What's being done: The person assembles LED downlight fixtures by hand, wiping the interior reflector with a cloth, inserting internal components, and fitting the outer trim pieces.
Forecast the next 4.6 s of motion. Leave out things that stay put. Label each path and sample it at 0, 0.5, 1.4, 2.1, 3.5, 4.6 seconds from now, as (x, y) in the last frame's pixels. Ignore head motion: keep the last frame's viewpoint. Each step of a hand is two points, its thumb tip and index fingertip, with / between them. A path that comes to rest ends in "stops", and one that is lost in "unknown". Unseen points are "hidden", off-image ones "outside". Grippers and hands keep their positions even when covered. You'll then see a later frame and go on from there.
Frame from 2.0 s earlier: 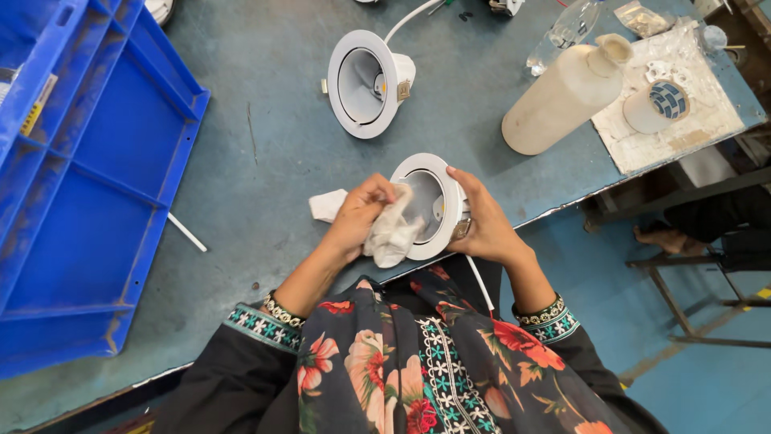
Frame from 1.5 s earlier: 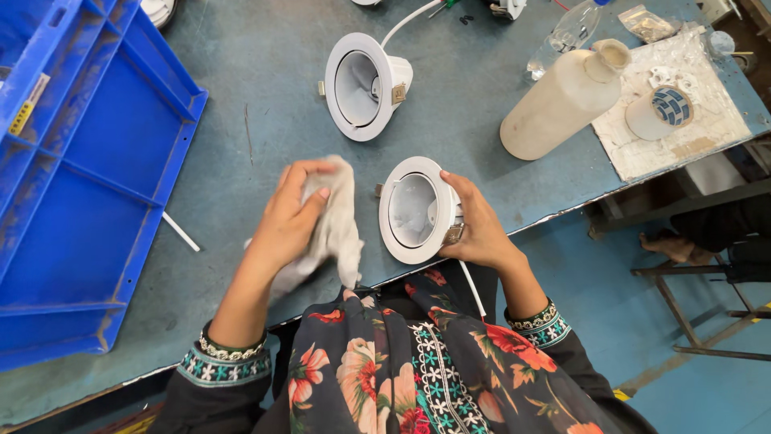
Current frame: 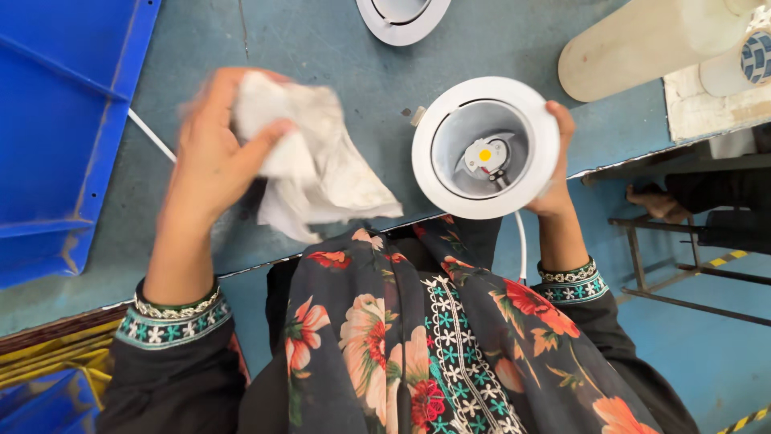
white round downlight housing: (484, 147) (477, 145) (460, 143) (471, 133) stops
stained white cloth: (311, 159) (236, 136) (280, 151) (298, 142) (301, 140) (300, 134)
left hand: (289, 128)/(271, 91) (361, 218)/(373, 185) (425, 150)/(434, 138) (461, 143)/(467, 139) (461, 161)/(467, 157) (459, 144)/(483, 133)
right hand: (488, 193)/(549, 107) (489, 197)/(544, 106) (473, 185)/(507, 98) (473, 183)/(524, 93) (477, 180)/(525, 93) (474, 176)/(527, 89)

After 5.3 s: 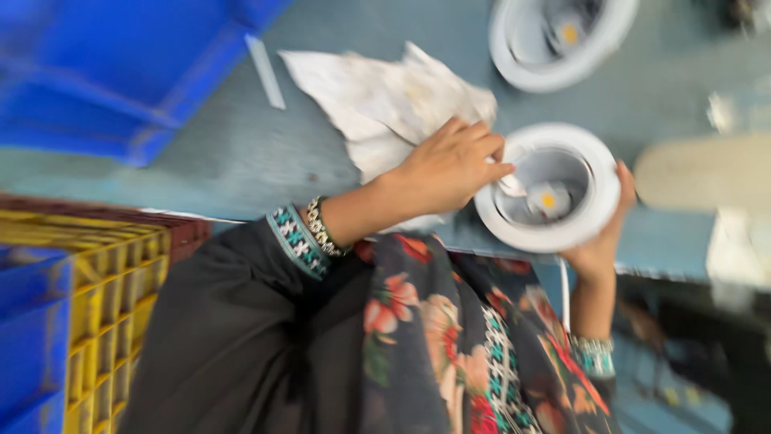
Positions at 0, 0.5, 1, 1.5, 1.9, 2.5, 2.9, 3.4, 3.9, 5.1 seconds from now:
white round downlight housing: (547, 188) (548, 176) (542, 190) (551, 186) (545, 181) (555, 184) (553, 183) (555, 180) (546, 198) (567, 208)
stained white cloth: (392, 108) (417, 115) (417, 115) (417, 115) (417, 115) (417, 115) (417, 115) (417, 115) (393, 108) (426, 102)
shiny chrome reflector cup: hidden hidden outside outside (359, 33) (527, 154) (523, 155) (557, 149) (491, 155) (587, 210)
right hand: (543, 242)/(620, 170) (536, 226)/(622, 153) (525, 234)/(611, 164) (538, 232)/(601, 166) (531, 229)/(585, 172) (534, 224)/(592, 170) (535, 226)/(591, 167) (534, 221)/(595, 160) (536, 231)/(585, 179) (562, 216)/(584, 171)

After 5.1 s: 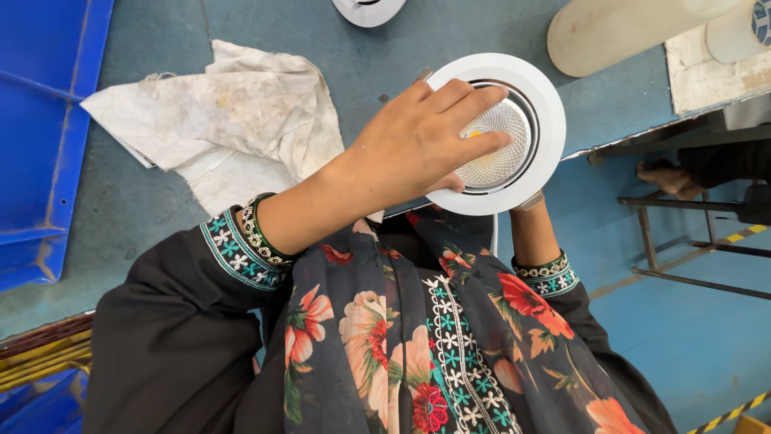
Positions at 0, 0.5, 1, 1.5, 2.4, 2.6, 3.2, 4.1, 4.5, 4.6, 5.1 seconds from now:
white round downlight housing: (492, 134) (497, 128) (489, 133) (488, 133) (486, 134) (490, 136) (467, 131) (446, 142) (459, 137) (468, 138) (494, 145)
shiny chrome reflector cup: (484, 140) (492, 135) (481, 139) (485, 138) (482, 140) (484, 142) (472, 136) (445, 141) (440, 140) (443, 144) (477, 157)
left hand: (456, 187)/(509, 136) (467, 185)/(511, 125) (455, 185)/(498, 115) (454, 184)/(498, 116) (441, 179)/(501, 128) (443, 178)/(500, 131) (487, 191)/(495, 99) (443, 179)/(461, 128) (456, 183)/(463, 129) (460, 186)/(470, 131) (492, 208)/(495, 123)
right hand: (484, 146)/(495, 85) (487, 145)/(496, 87) (487, 142)/(496, 86) (489, 138)/(496, 86) (488, 138)/(493, 90) (489, 136)/(494, 90) (478, 155)/(490, 98) (466, 187)/(479, 97) (474, 171)/(476, 106) (479, 164)/(482, 102) (525, 145)/(517, 101)

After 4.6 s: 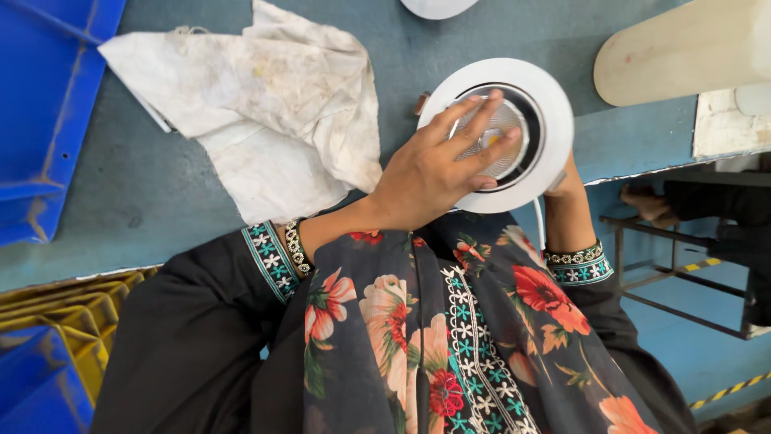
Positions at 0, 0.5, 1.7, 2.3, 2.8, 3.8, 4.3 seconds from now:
white round downlight housing: (496, 135) (524, 146) (532, 148) (525, 152) (526, 155) (518, 162) (498, 182)
shiny chrome reflector cup: (487, 137) (529, 157) (546, 170) (533, 172) (530, 167) (523, 178) (512, 195)
left hand: (495, 184)/(521, 129) (533, 211)/(559, 123) (529, 229)/(581, 160) (510, 226)/(562, 141) (506, 224)/(553, 145) (494, 223)/(553, 163) (489, 244)/(542, 187)
right hand: (505, 163)/(517, 100) (558, 151)/(554, 105) (566, 154)/(552, 119) (553, 158)/(541, 124) (552, 160)/(539, 127) (542, 163)/(528, 135) (540, 162)/(523, 140)

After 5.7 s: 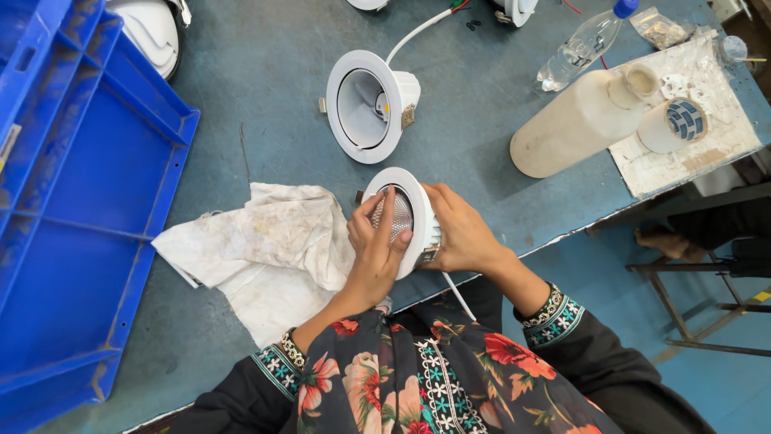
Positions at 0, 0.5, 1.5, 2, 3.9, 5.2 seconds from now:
white round downlight housing: (401, 223) (403, 230) (406, 236) (263, 78) hidden hidden
white round downlight housing: (367, 106) (367, 106) (367, 106) (367, 106) (385, 115) (388, 185)
stained white cloth: (271, 251) (271, 251) (271, 251) (271, 251) (290, 242) (293, 253)
shiny chrome reflector cup: (390, 218) (396, 225) (402, 239) (257, 70) hidden hidden
left hand: (410, 233)/(391, 191) (411, 242)/(394, 198) (375, 265)/(374, 251) (251, 130)/(276, 112) (379, 254)/(373, 222) (328, 183)/(319, 179)
right hand: (413, 257)/(415, 185) (416, 260)/(415, 191) (427, 264)/(423, 183) (435, 192)/(448, 150) (412, 100)/(418, 97) (411, 172)/(388, 135)

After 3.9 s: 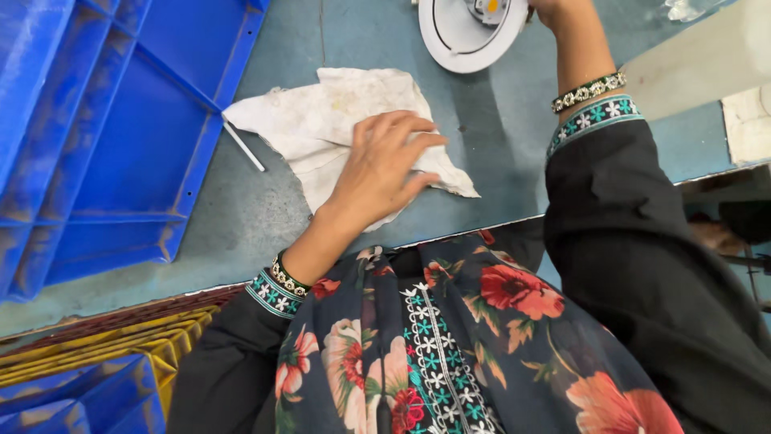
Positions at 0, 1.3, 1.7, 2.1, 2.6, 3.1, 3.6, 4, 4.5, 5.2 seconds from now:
white round downlight housing: (473, 18) (460, 93) (467, 82) (472, 81) (467, 87) (463, 88) (467, 89) (468, 93) (467, 88) (467, 86)
stained white cloth: (343, 133) (348, 150) (360, 102) (377, 106) (380, 122) (375, 67) (370, 61) (379, 69) (369, 62) (374, 68)
left hand: (432, 170)/(435, 132) (396, 78)/(386, 72) (455, 76)/(453, 62) (473, 93)/(473, 92) (457, 121)/(477, 99) (455, 103)/(462, 95) (458, 104)/(465, 97) (467, 108)/(473, 101) (457, 91)/(481, 75) (455, 96)/(458, 92)
right hand: (511, 5)/(519, 4) (492, 85)/(476, 34) (506, 75)/(488, 36) (523, 79)/(503, 28) (513, 88)/(492, 34) (513, 88)/(497, 33) (521, 91)/(510, 35) (508, 87)/(484, 37) (509, 73)/(484, 34) (514, 73)/(489, 28)

